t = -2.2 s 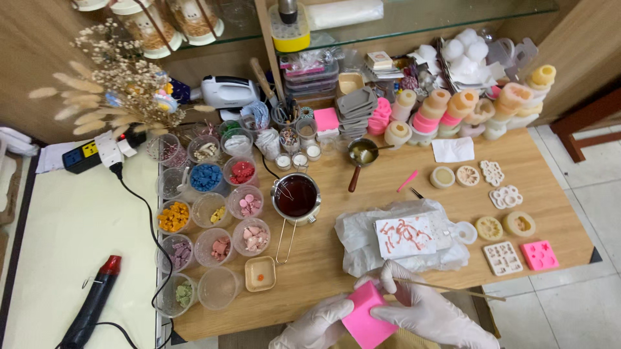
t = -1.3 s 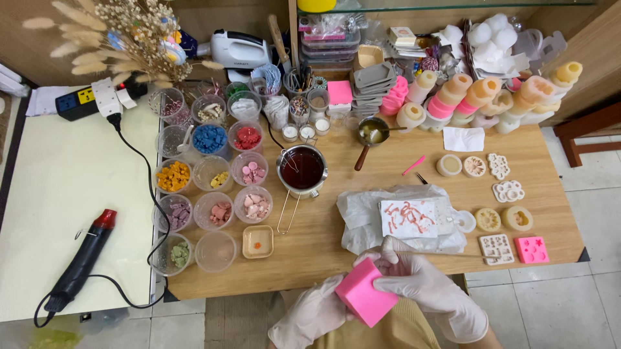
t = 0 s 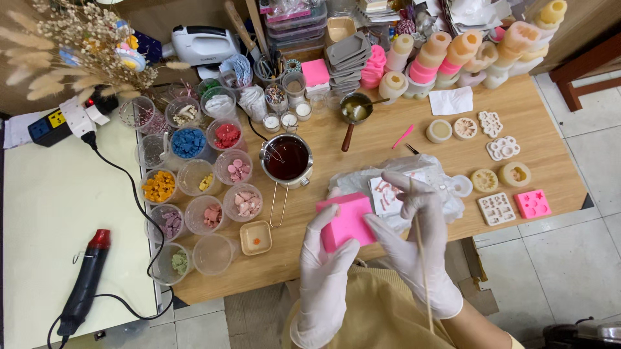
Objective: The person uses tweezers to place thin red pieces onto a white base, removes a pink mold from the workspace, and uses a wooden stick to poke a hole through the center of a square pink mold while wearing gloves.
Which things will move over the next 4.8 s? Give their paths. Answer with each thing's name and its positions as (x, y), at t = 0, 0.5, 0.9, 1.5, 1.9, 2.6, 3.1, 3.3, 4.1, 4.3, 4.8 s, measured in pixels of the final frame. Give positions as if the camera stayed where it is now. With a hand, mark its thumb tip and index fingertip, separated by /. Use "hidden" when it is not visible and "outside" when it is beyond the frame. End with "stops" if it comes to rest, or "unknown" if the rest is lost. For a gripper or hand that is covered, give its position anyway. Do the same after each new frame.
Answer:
square pink silicone mold: (346, 222) (348, 224) (346, 224) (354, 226) (354, 230) (357, 240) (344, 242) (339, 241) (315, 235) (311, 226) (307, 226)
thin wooden stick: (422, 257) (461, 265) (433, 289) (430, 281) (430, 279) (436, 273) (416, 282) (410, 278) (425, 234) (423, 231) (412, 222)
small thin pinkish-red piece: hidden hidden (356, 228) (362, 230) (365, 232) hidden hidden hidden (345, 204) (345, 202) (342, 191)
left hand: (355, 248)/(337, 211) (363, 250)/(344, 215) (354, 239)/(346, 225) (353, 237)/(351, 229) (345, 234)/(345, 226) (353, 237)/(356, 231) (341, 236)/(344, 235) (341, 235)/(341, 235) (308, 220)/(313, 220) (315, 222)/(311, 221) (281, 207)/(304, 187)
right hand: (370, 223)/(402, 215) (376, 229)/(403, 239) (359, 232)/(388, 248) (367, 240)/(395, 249) (376, 246)/(407, 234) (368, 247)/(396, 246) (356, 238)/(366, 233) (352, 237)/(360, 233) (356, 205)/(380, 204) (355, 205)/(380, 204) (347, 196)/(367, 196)

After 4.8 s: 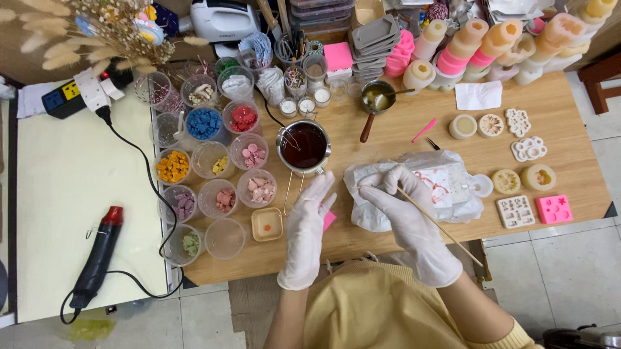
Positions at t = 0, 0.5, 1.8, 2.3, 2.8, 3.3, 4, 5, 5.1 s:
thin wooden stick: (437, 224) (380, 225) (397, 210) (371, 174) (337, 165) (360, 166) (361, 206) (353, 219) (351, 218)
small thin pinkish-red piece: (363, 186) (328, 173) (334, 158) (322, 139) hidden hidden hidden hidden hidden
left hand: (298, 200)/(323, 180) (331, 181)/(325, 161) (301, 166)/(309, 146) (318, 144)/(318, 132) (310, 152)/(305, 134) (299, 149)/(303, 140) (318, 161)/(321, 149) (316, 169)/(316, 158) (313, 169)/(313, 158)
right hand: (367, 192)/(389, 193) (336, 178)/(353, 182) (346, 164)/(368, 170) (327, 144)/(343, 146) (314, 130)/(328, 136) (312, 149)/(325, 150) (327, 164)/(347, 159) (328, 183)/(341, 185) (326, 183)/(337, 184)

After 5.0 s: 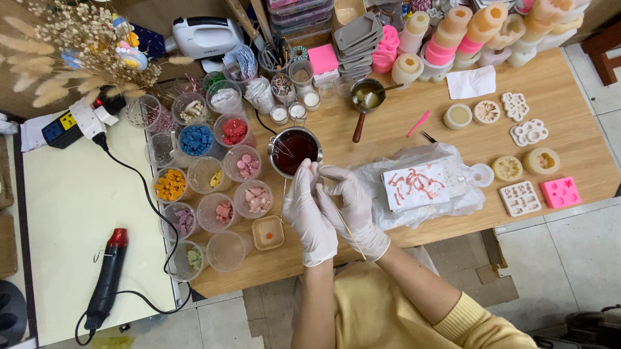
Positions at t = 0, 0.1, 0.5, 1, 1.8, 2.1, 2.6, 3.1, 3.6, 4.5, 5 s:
thin wooden stick: (343, 222) (342, 221) (342, 223) (345, 208) (344, 202) (343, 201) (338, 186) (334, 181) (335, 185) (337, 164) (337, 165)
small thin pinkish-red piece: hidden hidden (310, 168) (303, 168) (303, 165) (301, 166) (301, 160) (295, 158) stops
left hand: (305, 173)/(305, 162) (302, 173)/(302, 163) (300, 173)/(301, 165) (295, 173)/(296, 164) (295, 170)/(298, 164) (293, 172)/(295, 165) (293, 168)/(294, 163) (286, 163)/(288, 158) (286, 163)/(289, 158) (281, 166)/(286, 160) (290, 160)/(296, 155)
right hand: (317, 187)/(329, 188) (315, 188)/(326, 188) (316, 189)/(326, 190) (318, 182)/(328, 185) (311, 179)/(321, 181) (310, 176)/(320, 179) (312, 165)/(318, 167) (307, 166)/(315, 167) (303, 168)/(311, 169) (315, 154)/(319, 158) (317, 153)/(323, 162)

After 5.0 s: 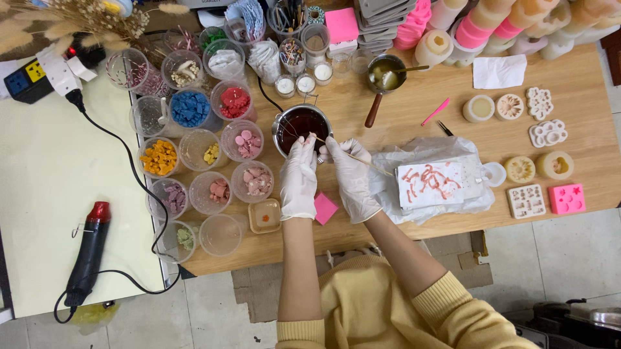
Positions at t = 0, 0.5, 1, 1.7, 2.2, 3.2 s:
thin wooden stick: (351, 155) (350, 144) (357, 132) (354, 185) (351, 250) (351, 250)
small thin pinkish-red piece: (301, 140) (302, 137) (299, 150) (295, 172) (342, 187) (358, 195)
left hand: (297, 143)/(303, 137) (295, 142)/(302, 136) (284, 142)/(290, 136) (277, 180)/(281, 165) (339, 194)/(341, 182) (358, 209)/(358, 192)
right hand: (331, 140)/(336, 151) (328, 132)/(333, 140) (331, 127)/(340, 135) (344, 187)/(335, 178) (351, 209)/(359, 194) (361, 208)/(363, 202)

